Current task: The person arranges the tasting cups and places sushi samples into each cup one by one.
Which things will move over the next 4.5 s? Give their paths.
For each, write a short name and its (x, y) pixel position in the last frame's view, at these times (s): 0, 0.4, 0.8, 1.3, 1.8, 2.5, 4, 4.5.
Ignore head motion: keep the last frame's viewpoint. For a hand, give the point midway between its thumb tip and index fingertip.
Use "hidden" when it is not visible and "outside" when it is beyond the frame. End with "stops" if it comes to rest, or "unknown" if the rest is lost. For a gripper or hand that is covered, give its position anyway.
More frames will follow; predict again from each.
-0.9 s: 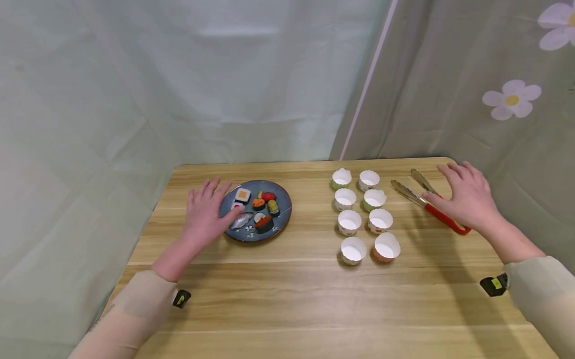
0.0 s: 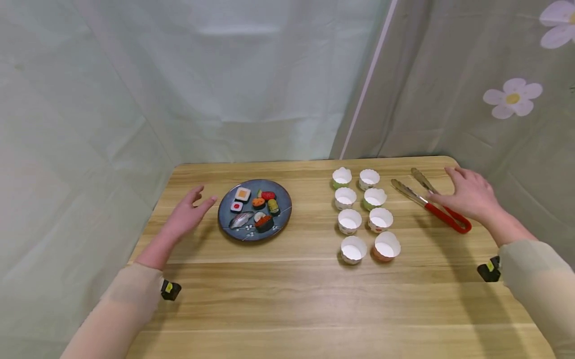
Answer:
metal tongs with red handles: (431, 199) (431, 199) (431, 199) (431, 199) (431, 200) (432, 200) (436, 189) (429, 175)
left hand: (197, 191) (198, 196) (205, 200) (209, 206) (210, 210) (211, 212) (214, 211) (220, 210)
right hand: (429, 180) (427, 188) (427, 194) (425, 194) (423, 198) (426, 204) (434, 196) (424, 183)

